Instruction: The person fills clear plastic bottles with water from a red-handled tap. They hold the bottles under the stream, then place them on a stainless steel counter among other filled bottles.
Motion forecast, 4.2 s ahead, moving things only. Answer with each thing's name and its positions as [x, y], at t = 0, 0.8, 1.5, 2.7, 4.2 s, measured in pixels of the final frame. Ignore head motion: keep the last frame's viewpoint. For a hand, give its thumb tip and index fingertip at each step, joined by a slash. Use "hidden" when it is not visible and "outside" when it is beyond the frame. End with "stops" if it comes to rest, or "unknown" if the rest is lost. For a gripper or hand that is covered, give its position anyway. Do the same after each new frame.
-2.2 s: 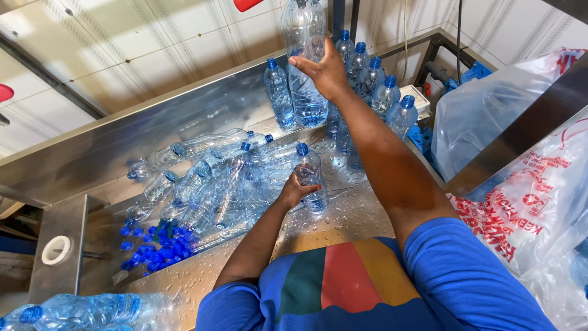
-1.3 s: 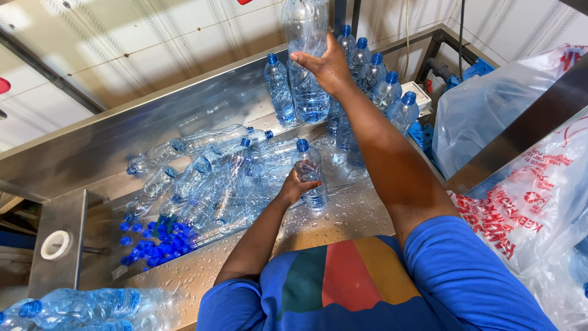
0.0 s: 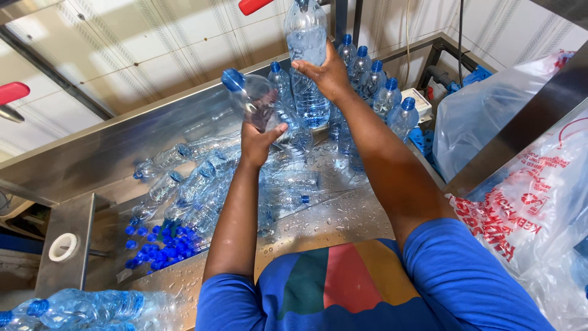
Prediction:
clear plastic bottle: [309, 63] [306, 60] [306, 61] [329, 114] [315, 142]
clear plastic bottle: [266, 109] [256, 90] [249, 66] [289, 58] [305, 60]
left hand: [292, 123]/[272, 98] [283, 95]/[265, 64] [278, 76]/[255, 56] [311, 74]/[275, 42] [320, 54]/[301, 36]
right hand: [279, 57]/[302, 22] [277, 55]/[302, 19] [278, 57]/[301, 25] [305, 122]/[333, 101] [300, 141]/[322, 133]

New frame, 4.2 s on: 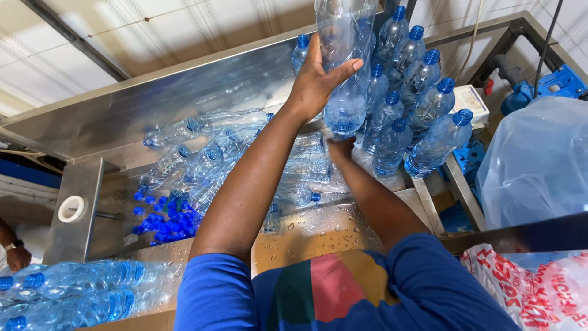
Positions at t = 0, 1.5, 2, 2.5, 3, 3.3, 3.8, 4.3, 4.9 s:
clear plastic bottle: [345, 60] [347, 77] [346, 85] [347, 93] [349, 86] [350, 85] [349, 83] [348, 74] [349, 76]
clear plastic bottle: hidden hidden [243, 186] [229, 188] [246, 148] [283, 175] [279, 174] [280, 140] [285, 103]
right hand: [325, 137]/[352, 130] [319, 56]/[358, 5] [320, 58]/[360, 15] [322, 57]/[356, 3] [321, 60]/[367, 2] [319, 63]/[363, 2] [314, 62]/outside [311, 66]/[354, 7] [308, 66]/[350, 4]

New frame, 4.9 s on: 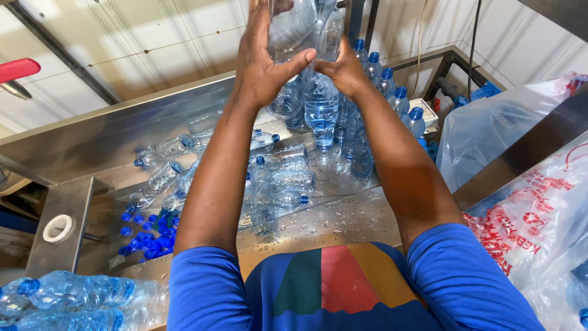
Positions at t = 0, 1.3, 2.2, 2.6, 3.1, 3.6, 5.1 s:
clear plastic bottle: [324, 69] [325, 66] [325, 66] [324, 66] [323, 65] [321, 58] [333, 124]
clear plastic bottle: [292, 51] [294, 52] [292, 55] [290, 60] [285, 70] [277, 72] [322, 66]
left hand: [317, 52]/outside [314, 75]/[290, 28] [309, 78]/[289, 38] [310, 81]/[276, 27] [303, 93]/[284, 67] [297, 91]/[265, 61] [339, 57]/[314, 36]
right hand: [296, 59]/[322, 22] [297, 58]/[318, 22] [296, 59]/[322, 20] [297, 60]/[324, 21] [297, 61]/[320, 20] [300, 60]/[323, 20] [309, 134]/[341, 114]

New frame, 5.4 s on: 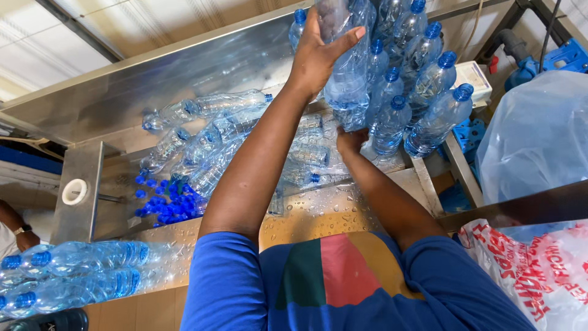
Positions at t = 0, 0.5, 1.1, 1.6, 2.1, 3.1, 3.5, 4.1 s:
clear plastic bottle: [347, 57] [346, 59] [343, 65] [348, 37] [347, 23] [344, 31] stops
clear plastic bottle: [277, 200] [277, 200] [279, 193] [385, 123] [412, 27] [404, 39] stops
left hand: [371, 27]/outside [368, 30]/outside [370, 34]/outside [379, 33]/[348, 6] [377, 31]/outside [374, 30]/outside [375, 31]/outside [373, 34]/outside
right hand: [339, 121]/[371, 122] [330, 125]/[365, 135] [264, 179]/[280, 161] [354, 154]/[395, 126] [373, 83]/[424, 9] [365, 84]/[417, 7] [366, 85]/[418, 5] [368, 85]/[424, 6]

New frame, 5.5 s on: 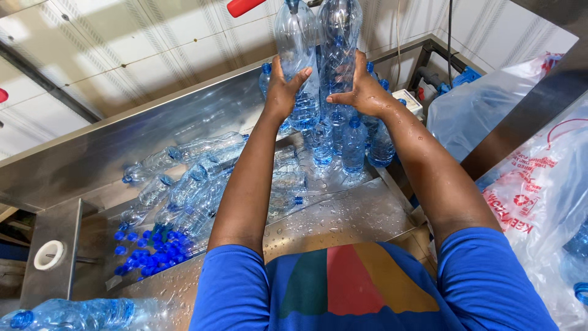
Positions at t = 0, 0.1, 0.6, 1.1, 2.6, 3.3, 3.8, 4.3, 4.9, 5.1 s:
clear plastic bottle: [299, 64] [299, 64] [299, 64] [299, 65] [299, 65] [299, 59] [293, 66] [287, 133] [331, 158] [335, 152]
clear plastic bottle: [339, 55] [339, 55] [339, 55] [338, 55] [338, 56] [347, 39] [343, 40] [309, 52] [307, 76] [307, 79]
left hand: [318, 61]/[277, 46] [317, 60]/[283, 44] [319, 61]/[293, 41] [319, 60]/[293, 42] [318, 61]/[292, 42] [317, 62]/[298, 49] [313, 71]/[282, 54] [297, 140]/[277, 128] [350, 165]/[327, 144] [354, 162]/[332, 139]
right hand: [321, 103]/[353, 45] [321, 102]/[351, 45] [320, 102]/[350, 44] [319, 102]/[347, 43] [320, 103]/[346, 46] [342, 89]/[368, 33] [347, 72]/[363, 23] [304, 98]/[318, 47] [290, 93]/[321, 55] [289, 91]/[319, 54]

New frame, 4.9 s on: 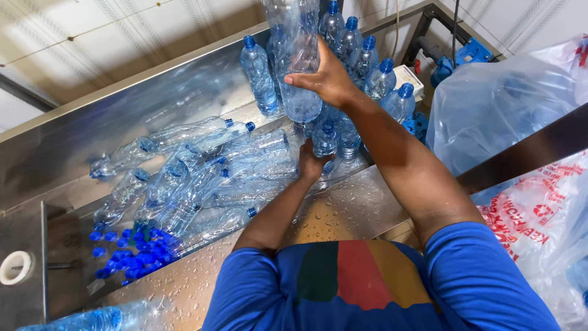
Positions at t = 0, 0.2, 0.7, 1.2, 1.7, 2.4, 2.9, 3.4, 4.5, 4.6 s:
clear plastic bottle: [296, 55] [296, 60] [298, 65] [295, 55] [289, 4] [282, 23] [292, 45] [292, 50] [296, 56] [297, 57]
clear plastic bottle: [219, 142] [219, 142] [219, 142] [188, 146] [279, 84] [314, 95] [350, 175] [357, 185] stops
left hand: [344, 153]/[319, 129] [349, 149]/[324, 123] [251, 134]/[240, 125] [233, 134]/[208, 109] [298, 106]/[279, 71] [300, 51]/[256, 12] [325, 39]/[281, 13] [320, 33]/[262, 9] [324, 31]/[267, 2] [324, 31]/[269, 1]
right hand: [277, 79]/[312, 28] [276, 76]/[309, 26] [276, 70]/[316, 27] [272, 72]/[313, 26] [320, 83]/[297, 22] [328, 70]/[303, 41] [332, 188]/[347, 142] [370, 200]/[378, 141] [376, 192]/[361, 166] [377, 192]/[358, 169]

